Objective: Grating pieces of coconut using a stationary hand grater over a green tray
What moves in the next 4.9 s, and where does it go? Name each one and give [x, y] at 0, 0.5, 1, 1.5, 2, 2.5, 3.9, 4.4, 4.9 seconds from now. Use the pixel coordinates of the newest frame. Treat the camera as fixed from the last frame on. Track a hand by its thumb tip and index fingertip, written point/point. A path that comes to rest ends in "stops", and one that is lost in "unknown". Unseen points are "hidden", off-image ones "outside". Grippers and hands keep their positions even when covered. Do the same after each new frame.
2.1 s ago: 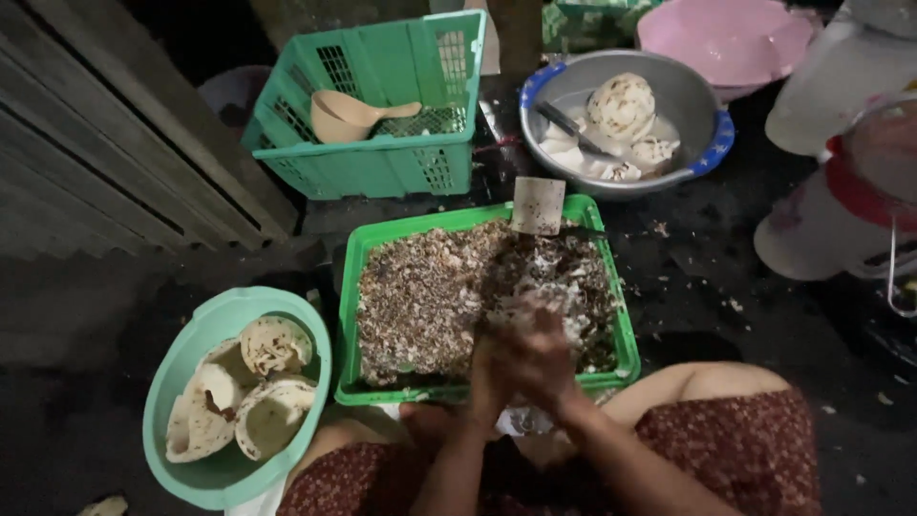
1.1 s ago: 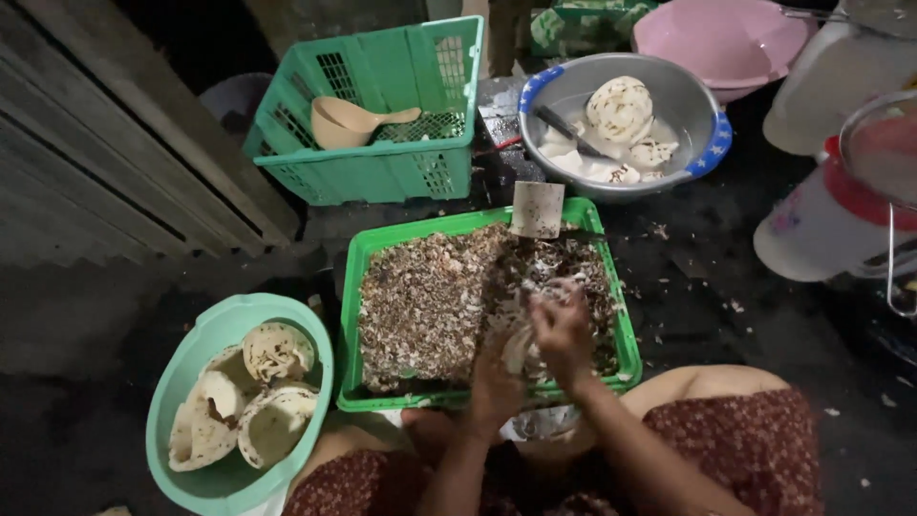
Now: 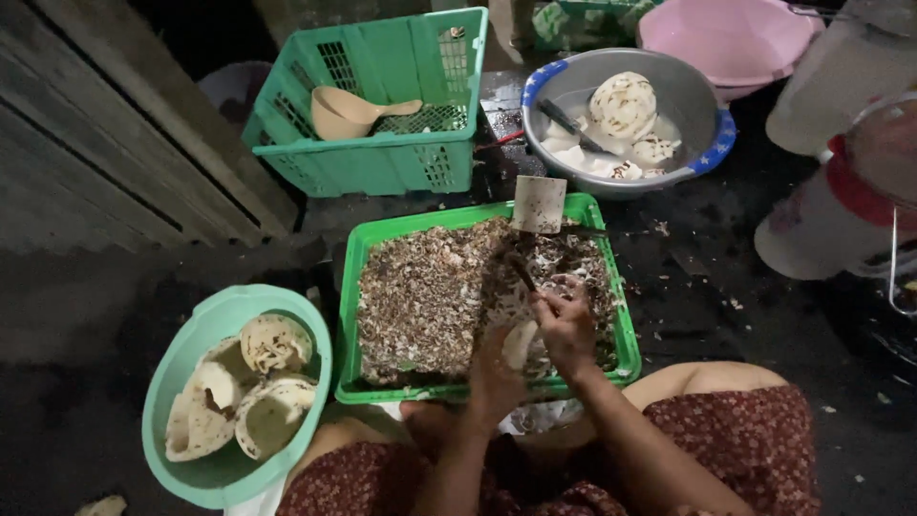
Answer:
dark-handled hand grater: [529, 284] [529, 306] [503, 343] [523, 306] [522, 301] [530, 297] [502, 337] [513, 320] [517, 300]
left hand: [532, 368]/[513, 324] [517, 352]/[519, 330] [502, 346]/[512, 334] [507, 368]/[498, 322] [516, 359]/[509, 326] [518, 354]/[521, 332] [504, 347]/[497, 333] [523, 355]/[511, 339] [512, 356]/[507, 338]
right hand: [525, 303]/[530, 292] [519, 322]/[522, 303] [500, 331]/[495, 323] [521, 309]/[529, 317] [520, 317]/[522, 315] [526, 312]/[531, 306] [510, 330]/[504, 324] [511, 320]/[519, 314] [517, 317]/[524, 317]

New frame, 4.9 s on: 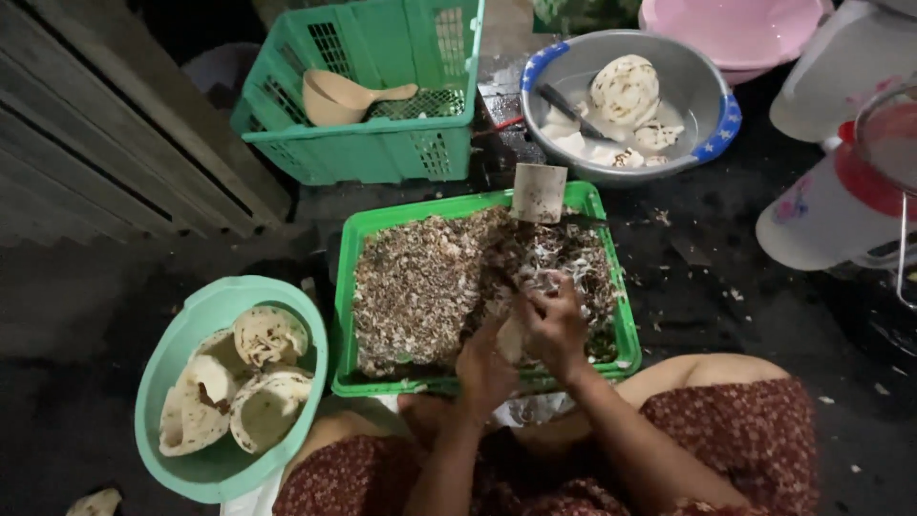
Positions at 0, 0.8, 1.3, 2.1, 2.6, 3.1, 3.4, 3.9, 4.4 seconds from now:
dark-handled hand grater: [516, 290] [517, 309] [497, 337] [518, 289] [509, 319] [504, 329] [497, 323] [535, 290] [512, 316]
left hand: [510, 346]/[505, 328] [496, 333]/[510, 326] [495, 393]/[528, 351] [509, 328]/[509, 332] [493, 336]/[505, 329] [520, 344]/[518, 332] [517, 347]/[515, 332] [526, 347]/[524, 302] [489, 342]/[498, 337]
right hand: [516, 307]/[523, 307] [507, 322]/[519, 296] [501, 338]/[503, 317] [522, 308]/[519, 303] [505, 322]/[516, 319] [507, 323]/[507, 304] [508, 323]/[517, 316] [536, 293]/[533, 288] [504, 322]/[516, 299]

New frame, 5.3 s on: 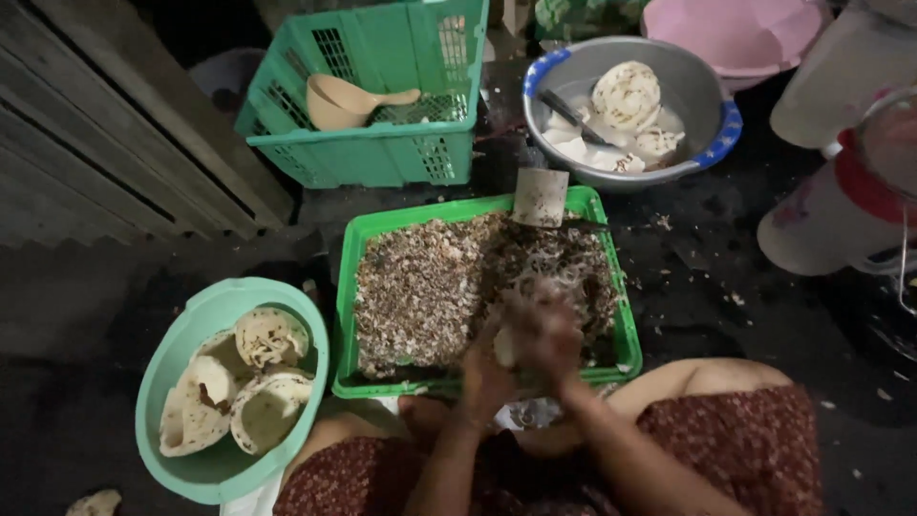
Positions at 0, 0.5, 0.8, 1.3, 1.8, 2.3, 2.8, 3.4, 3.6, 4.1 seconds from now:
white coconut piece: [504, 345] [507, 347] [509, 348] [512, 349] [507, 361] [502, 351] [496, 340] [462, 346] [477, 337] [502, 345]
dark-handled hand grater: [516, 311] [487, 332] [505, 329] [526, 297] [508, 308] [498, 337] [561, 278] [571, 287] [526, 304] [509, 301]
left hand: [495, 345]/[512, 340] [521, 352]/[517, 317] [510, 360]/[520, 337] [512, 359]/[516, 328] [503, 370]/[505, 334] [513, 370]/[513, 334] [496, 348]/[494, 321] [489, 351]/[468, 333] [484, 349]/[480, 337] [489, 336]/[491, 347]
right hand: [498, 330]/[511, 318] [502, 328]/[498, 320] [491, 334]/[496, 329] [530, 299]/[534, 300] [508, 314]/[509, 322] [499, 338]/[500, 328] [558, 288]/[554, 283] [568, 295]/[562, 287] [528, 311]/[531, 299] [513, 320]/[512, 311]

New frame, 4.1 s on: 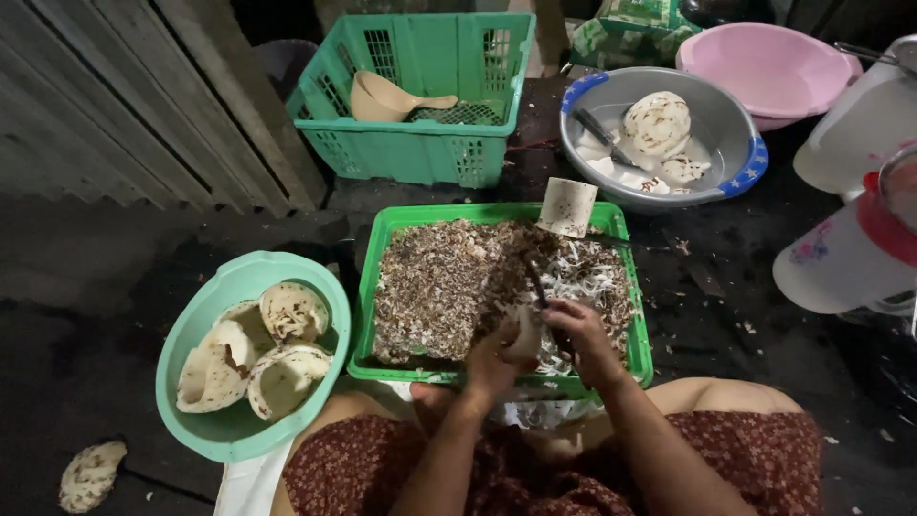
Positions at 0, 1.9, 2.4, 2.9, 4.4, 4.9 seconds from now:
dark-handled hand grater: [539, 290] [532, 302] [517, 336] [543, 306] [510, 339] [537, 306]
left hand: [513, 322]/[513, 334] [509, 344]/[520, 326] [530, 362]/[532, 329] [528, 344]/[539, 350] [527, 327]/[544, 317] [533, 350]/[541, 336]
right hand: [541, 307]/[540, 300] [528, 319]/[529, 313] [537, 319]/[539, 314] [540, 314]/[535, 311] [514, 338]/[517, 324] [535, 314]/[534, 318]

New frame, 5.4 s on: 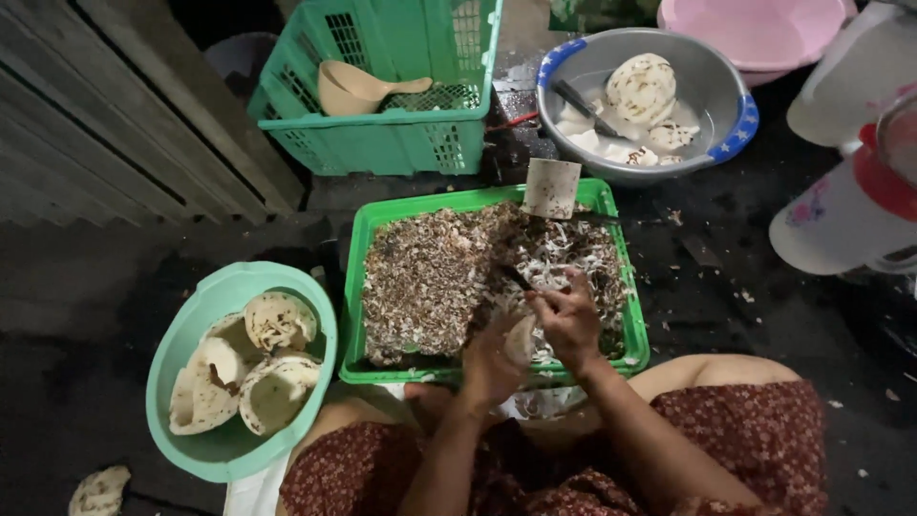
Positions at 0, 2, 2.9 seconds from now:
dark-handled hand grater: [523, 284] [541, 275] [526, 307]
left hand: [520, 351]/[519, 315] [530, 347]/[539, 328] [505, 320]/[509, 318]
right hand: [523, 298]/[524, 299] [539, 290]/[540, 292] [524, 316]/[528, 308]

